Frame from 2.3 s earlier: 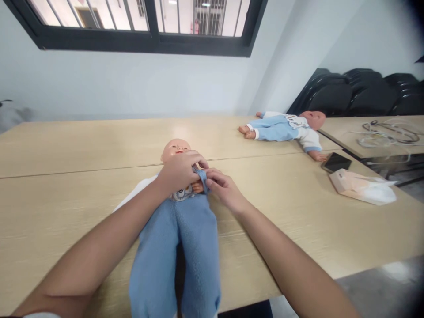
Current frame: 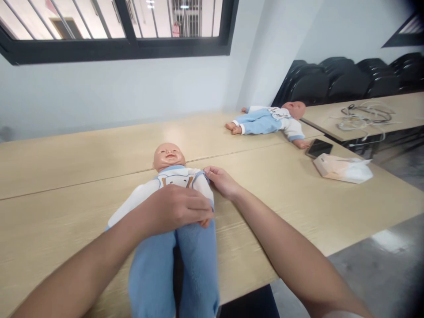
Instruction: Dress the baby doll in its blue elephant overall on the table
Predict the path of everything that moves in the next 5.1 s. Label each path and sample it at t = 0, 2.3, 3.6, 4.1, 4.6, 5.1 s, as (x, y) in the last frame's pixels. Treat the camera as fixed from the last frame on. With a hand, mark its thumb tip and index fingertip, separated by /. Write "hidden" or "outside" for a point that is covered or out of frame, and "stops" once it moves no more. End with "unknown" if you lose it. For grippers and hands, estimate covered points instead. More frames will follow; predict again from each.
blue elephant overall: (175, 237) (174, 244) (175, 219) (172, 219) (171, 223) (173, 218)
left hand: (205, 213)/(206, 223) (215, 216)/(220, 219) (155, 177)/(157, 176) (151, 184)/(148, 188) unknown
right hand: (202, 170)/(204, 176) (209, 194)/(205, 196) (200, 185)/(190, 176) (201, 183)/(195, 176) (182, 199)/(183, 185) (187, 191)/(193, 170)

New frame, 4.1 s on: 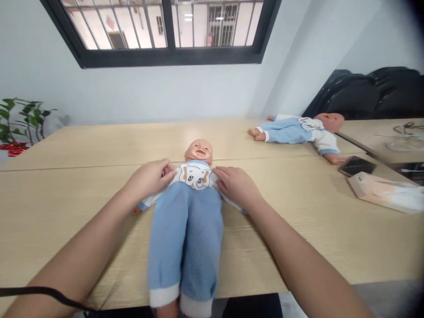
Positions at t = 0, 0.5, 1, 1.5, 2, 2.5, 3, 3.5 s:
baby doll in white top: (193, 187) (191, 190) (193, 186) (193, 187) (193, 188) (201, 172) (199, 166) (166, 164)
blue elephant overall: (189, 208) (188, 211) (189, 208) (190, 208) (190, 210) (199, 186) (196, 181) (150, 173)
right hand: (219, 180)/(214, 173) (201, 191)/(203, 179) (205, 185)/(213, 167) (210, 179)/(208, 165) (200, 191)/(196, 173) (227, 171)/(231, 162) (225, 173)/(229, 163) (212, 176)/(204, 178)

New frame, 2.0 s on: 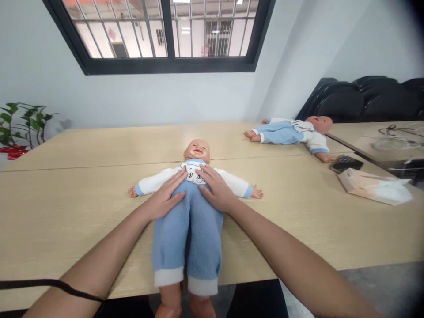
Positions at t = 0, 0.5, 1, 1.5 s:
baby doll in white top: (193, 184) (200, 170) (198, 164) (167, 162)
blue elephant overall: (190, 204) (198, 184) (196, 179) (152, 171)
left hand: (185, 193)/(189, 171) (193, 170)/(196, 157) (209, 187)/(206, 160) (159, 172)/(165, 154)
right hand: (199, 186)/(195, 170) (225, 169)/(229, 161) (223, 171)/(226, 162) (211, 172)/(203, 175)

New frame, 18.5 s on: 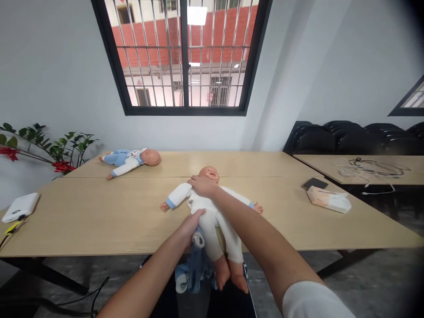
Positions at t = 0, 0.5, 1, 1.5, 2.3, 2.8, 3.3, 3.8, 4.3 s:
baby doll in white top: (211, 208) (206, 193) (202, 182) stops
blue elephant overall: (194, 263) (196, 266) (196, 260) (197, 253) (201, 257) (195, 236) (213, 242) (234, 303) (221, 206)
left hand: (206, 208)/(211, 213) (202, 197)/(205, 202) unknown
right hand: (194, 185)/(191, 183) (208, 201)/(207, 188) (207, 186)/(206, 177) (229, 259)/(223, 252) (224, 232)/(226, 241) (216, 223)/(212, 217) (250, 213)/(247, 214) (267, 261)/(262, 265) (226, 171)/(222, 168)

